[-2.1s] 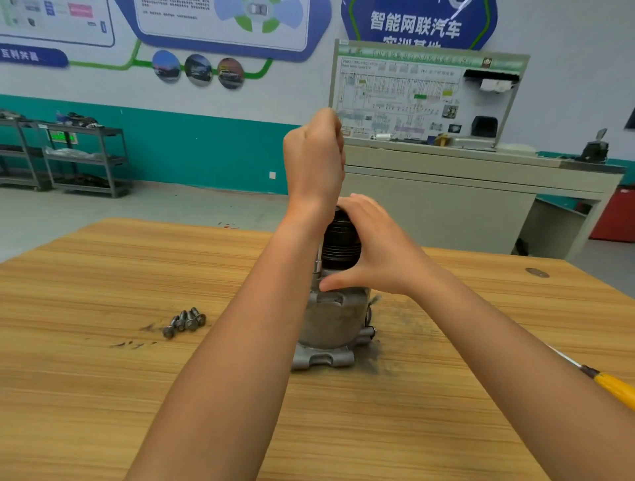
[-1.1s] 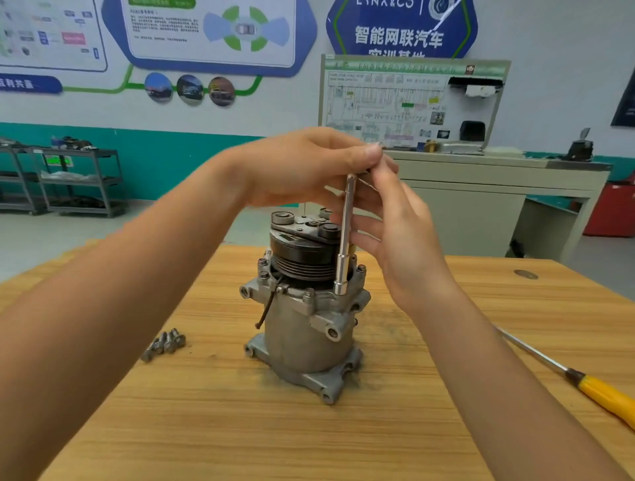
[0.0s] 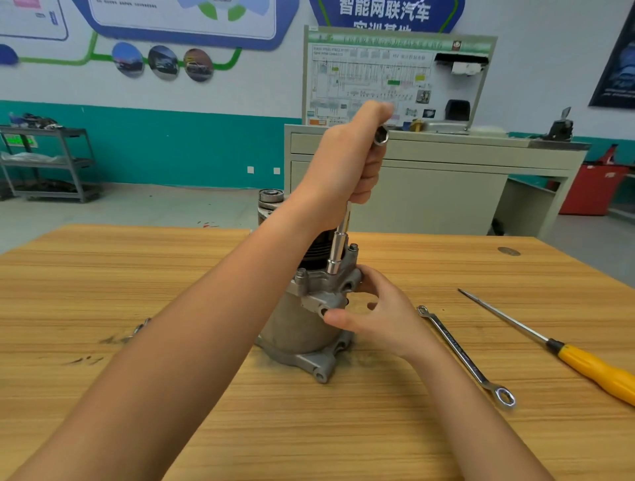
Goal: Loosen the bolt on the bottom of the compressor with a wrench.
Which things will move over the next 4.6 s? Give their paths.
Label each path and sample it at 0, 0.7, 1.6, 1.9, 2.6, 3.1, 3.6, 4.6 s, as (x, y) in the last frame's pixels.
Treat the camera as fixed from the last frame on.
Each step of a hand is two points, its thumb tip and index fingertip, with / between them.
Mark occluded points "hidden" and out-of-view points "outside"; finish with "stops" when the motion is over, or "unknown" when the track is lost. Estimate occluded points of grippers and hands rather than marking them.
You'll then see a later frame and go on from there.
metal compressor with black pulley: (309, 293) (272, 279) (297, 289) (301, 290) (301, 282) (302, 286) (277, 239) (290, 287)
L-shaped socket wrench: (343, 220) (375, 132) (340, 209) (344, 213) (345, 197) (347, 210) (343, 224) (338, 249)
left hand: (388, 115)/(362, 147) (349, 111)/(355, 148) (388, 109)/(362, 153) (393, 110)/(357, 148) (361, 137)/(378, 153) (412, 137)/(377, 155) (364, 114)/(362, 136) (274, 172)/(263, 157)
right hand: (322, 317)/(339, 269) (322, 317)/(341, 265) (293, 329)/(348, 256) (282, 323)/(366, 254) (314, 312)/(350, 253) (305, 303)/(350, 251) (304, 300)/(357, 251) (371, 101)/(340, 146)

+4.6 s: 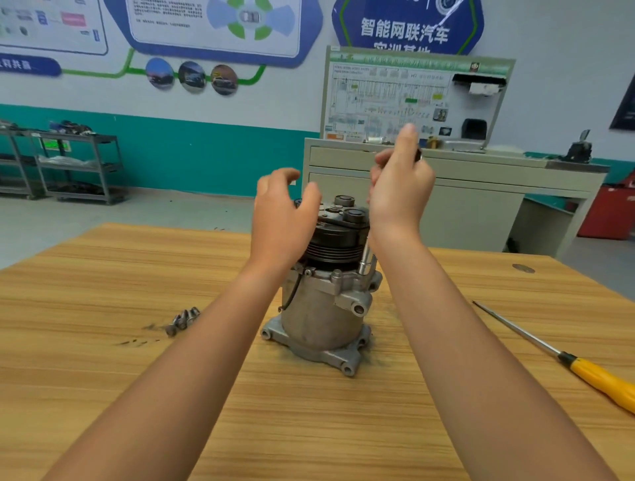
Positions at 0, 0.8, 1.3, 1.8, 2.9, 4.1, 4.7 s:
L-shaped socket wrench: (368, 252) (371, 220) (373, 237) (363, 241) (484, 307) hidden hidden
offset double ring wrench: (476, 359) (476, 359) (476, 359) (476, 359) (476, 359) (406, 281) (390, 274)
left hand: (313, 183)/(302, 170) (323, 197)/(322, 203) (295, 217)/(275, 198) (282, 254)/(260, 243) (269, 268)/(272, 257) (270, 259)/(282, 273) (272, 260)/(284, 268)
right hand: (404, 127)/(375, 164) (384, 138)/(394, 169) (417, 125)/(387, 158) (401, 110)/(382, 162) (489, 291)/(485, 324) (434, 299)/(398, 251) (445, 300)/(382, 246)

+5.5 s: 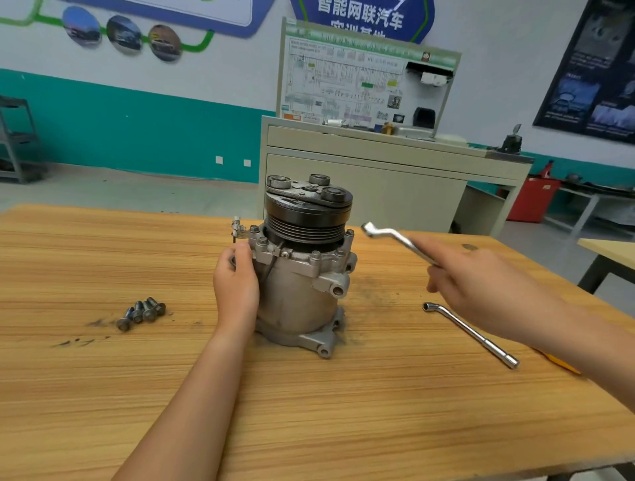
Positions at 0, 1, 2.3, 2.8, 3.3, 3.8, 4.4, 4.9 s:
metal compressor with black pulley: (303, 266) (305, 265) (304, 272) (304, 270) (297, 268) (301, 266) (300, 265) (316, 263)
offset double ring wrench: (422, 253) (364, 249) (367, 249) (386, 236) (371, 258) (385, 249) (427, 184) (410, 275)
left hand: (242, 242)/(259, 252) (268, 226)/(260, 211) (253, 215)/(277, 239) (255, 213)/(249, 256) (256, 234)/(259, 244) (261, 240)/(251, 239) (299, 289)/(242, 221) (364, 299)/(279, 256)
right hand: (424, 263)/(399, 233) (415, 263)/(356, 218) (368, 236)/(391, 256) (382, 247)/(376, 239) (398, 265)/(385, 256) (383, 259)/(396, 254) (410, 199)/(402, 190) (407, 284)/(388, 253)

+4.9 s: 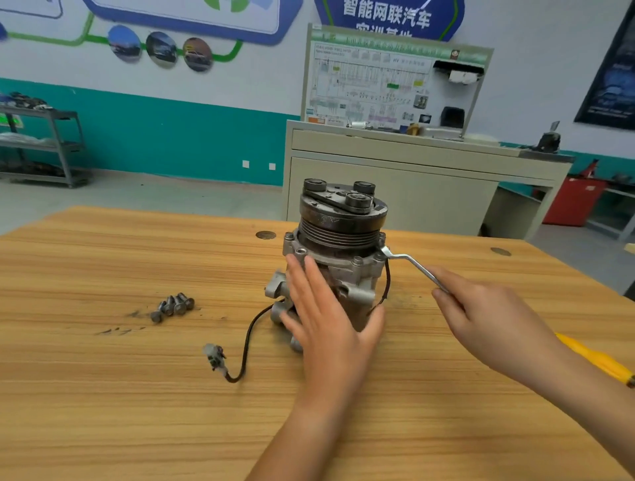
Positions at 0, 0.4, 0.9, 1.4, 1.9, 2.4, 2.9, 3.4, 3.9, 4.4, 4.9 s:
offset double ring wrench: (432, 277) (406, 256) (425, 247) (406, 225) (414, 257) (411, 257) (392, 224) (431, 258) (413, 247) (419, 244) (385, 237)
left hand: (384, 299)/(300, 255) (254, 221)/(179, 189) (303, 228)/(318, 234) (297, 230)/(313, 230) (296, 231)/(313, 248) (297, 229)/(311, 242) (296, 231)/(315, 239) (295, 231)/(301, 235) (295, 231)/(301, 237) (299, 231)/(306, 231) (298, 231)/(298, 224)
right hand: (429, 285)/(409, 254) (458, 273)/(420, 243) (424, 265)/(424, 244) (423, 228)/(414, 219) (446, 265)/(408, 230) (423, 272)/(425, 261) (406, 219)/(396, 210) (448, 264)/(417, 238) (462, 264)/(429, 245) (452, 244)/(408, 220) (382, 223)/(373, 228)

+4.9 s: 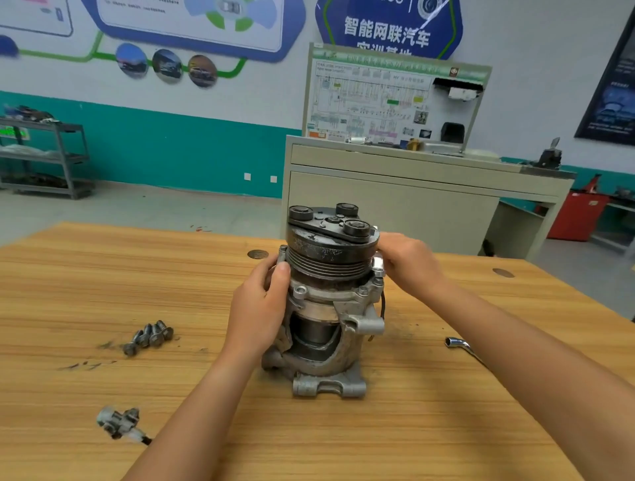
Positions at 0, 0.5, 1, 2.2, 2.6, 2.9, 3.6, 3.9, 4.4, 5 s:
metal compressor with black pulley: (324, 299) (325, 298) (325, 297) (322, 299) (322, 293) (320, 291) (311, 293) (312, 292) (312, 292) (318, 293)
offset double ring wrench: (378, 264) (421, 278) (403, 278) (409, 316) (428, 306) (398, 288) (387, 276) (409, 291) (376, 273) (380, 271)
left hand: (282, 259)/(285, 249) (281, 260)/(285, 250) (279, 258)/(283, 249) (290, 243)/(305, 251) (277, 254)/(283, 254) (279, 242)/(286, 239) (275, 268)/(265, 259) (275, 270)/(260, 252) (294, 285)/(268, 252) (321, 268)/(270, 240)
right hand: (375, 249)/(365, 253) (455, 292)/(410, 244) (443, 295)/(406, 259) (369, 320)/(403, 339) (388, 288)/(413, 309) (402, 286)/(383, 309) (404, 272)/(403, 277) (424, 304)/(402, 273) (420, 281)/(385, 255) (409, 272)/(370, 246)

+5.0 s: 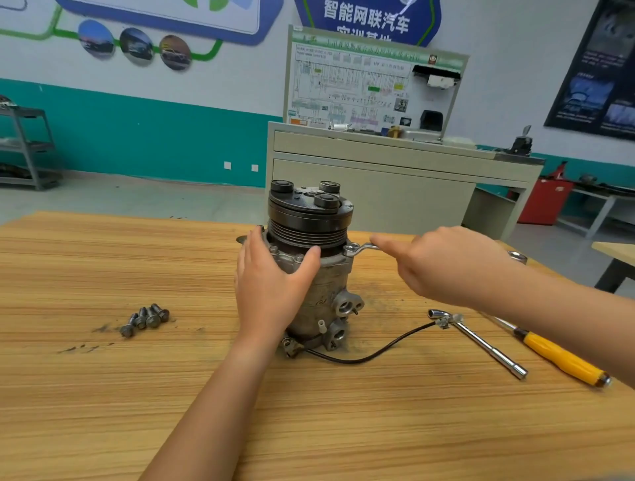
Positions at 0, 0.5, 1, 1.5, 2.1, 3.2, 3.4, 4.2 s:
offset double ring wrench: (370, 246) (377, 244) (371, 235) (372, 234) (354, 226) (372, 252) (381, 246) (384, 253)
left hand: (315, 244)/(264, 221) (307, 247)/(272, 222) (308, 247)/(273, 220) (312, 250)/(270, 219) (308, 249)/(277, 218) (305, 248)/(274, 219) (304, 248)/(278, 218) (302, 246)/(271, 219)
right hand: (397, 246)/(360, 223) (387, 251)/(381, 242) (368, 218)/(378, 228) (381, 226)/(376, 223) (367, 230)/(357, 223) (404, 261)/(394, 262) (393, 249)/(393, 243) (410, 268)/(381, 245)

